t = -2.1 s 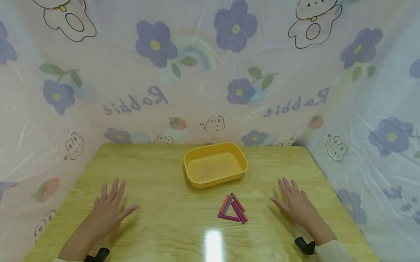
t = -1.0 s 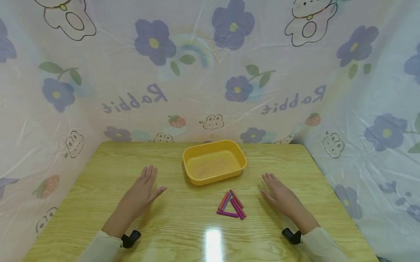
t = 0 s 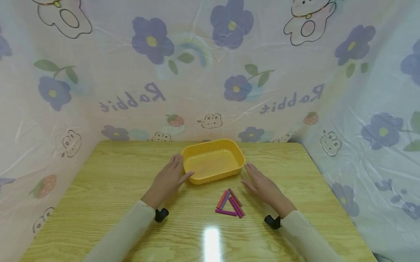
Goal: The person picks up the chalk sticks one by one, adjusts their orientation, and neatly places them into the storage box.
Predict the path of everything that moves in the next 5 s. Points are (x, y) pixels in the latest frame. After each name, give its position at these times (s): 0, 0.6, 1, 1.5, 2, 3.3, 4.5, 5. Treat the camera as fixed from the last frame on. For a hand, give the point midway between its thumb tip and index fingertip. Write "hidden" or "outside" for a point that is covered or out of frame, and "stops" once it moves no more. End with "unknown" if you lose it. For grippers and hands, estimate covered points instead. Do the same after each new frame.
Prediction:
yellow plastic storage box: (213, 161) (213, 160) (213, 160) (208, 162) (203, 163) (184, 170) (177, 175) (177, 178)
left hand: (188, 165) (191, 160) (190, 160) (183, 162) (177, 165) (158, 169) (153, 168) (151, 171)
right hand: (246, 174) (243, 168) (243, 168) (238, 170) (233, 171) (213, 183) (205, 198) (204, 201)

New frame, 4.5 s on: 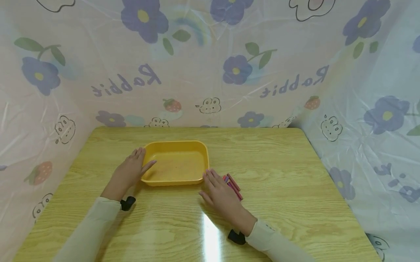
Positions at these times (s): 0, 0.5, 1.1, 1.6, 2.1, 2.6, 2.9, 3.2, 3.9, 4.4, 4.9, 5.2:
yellow plastic storage box: (175, 163) (175, 165) (174, 169) (174, 174) (173, 177) stops
magenta chalk stick: (227, 197) (227, 197) (227, 197) (227, 197) (227, 197) (227, 197) (227, 197) (226, 196) (223, 195) (222, 195) (219, 199) (217, 200)
right hand: (203, 185) (202, 188) (203, 192) (204, 197) (204, 202) (204, 204) (205, 204) (216, 199) (228, 199) (226, 200) (223, 201) (220, 204)

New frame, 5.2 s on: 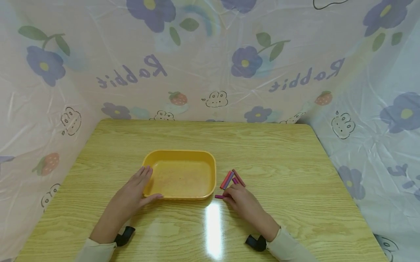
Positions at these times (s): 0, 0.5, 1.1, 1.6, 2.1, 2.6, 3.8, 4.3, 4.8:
magenta chalk stick: (223, 197) (221, 199) (219, 200) (218, 201) (223, 196) (231, 195) (214, 175) (204, 170) (197, 168)
right hand: (226, 200) (223, 202) (221, 204) (221, 204) (225, 201) (230, 188) (215, 174) (206, 169) (199, 167)

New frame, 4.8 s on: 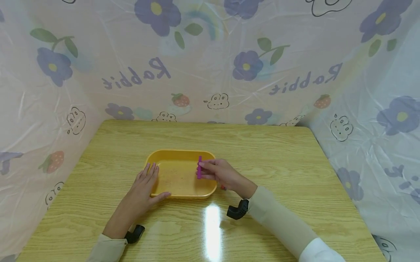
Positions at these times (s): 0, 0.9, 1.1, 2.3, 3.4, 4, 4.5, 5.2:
magenta chalk stick: (199, 167) (186, 172) (185, 171) (187, 172) (186, 173) (176, 173) stops
right hand: (201, 166) (186, 170) (185, 170) (186, 171) (185, 172) (186, 172) (187, 171) (189, 160)

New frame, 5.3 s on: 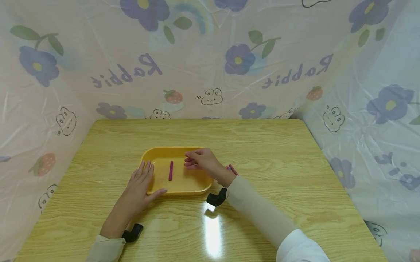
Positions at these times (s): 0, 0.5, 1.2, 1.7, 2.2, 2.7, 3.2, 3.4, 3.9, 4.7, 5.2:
reddish-brown chalk stick: (235, 170) (235, 170) (235, 170) (236, 172) (235, 171) (235, 169) (235, 167) (235, 167) (235, 166) (241, 158) (239, 158)
right hand: (187, 156) (220, 156) (242, 164) (239, 172) (238, 172) (238, 172) (237, 171) (238, 171) (238, 170) (244, 161) (241, 159)

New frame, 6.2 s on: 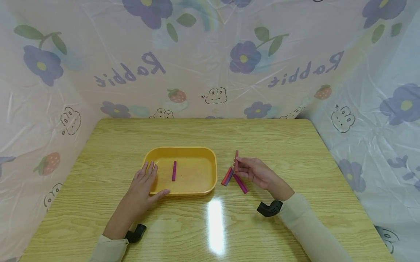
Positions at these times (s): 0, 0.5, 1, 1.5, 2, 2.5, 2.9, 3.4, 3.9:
reddish-brown chalk stick: (236, 161) (230, 162) (220, 161) (211, 163) (204, 164) (196, 165) (191, 166) (187, 167) (185, 170)
right hand: (239, 162) (231, 163) (222, 163) (212, 165) (205, 166) (196, 165) (192, 166) (187, 167) (185, 170)

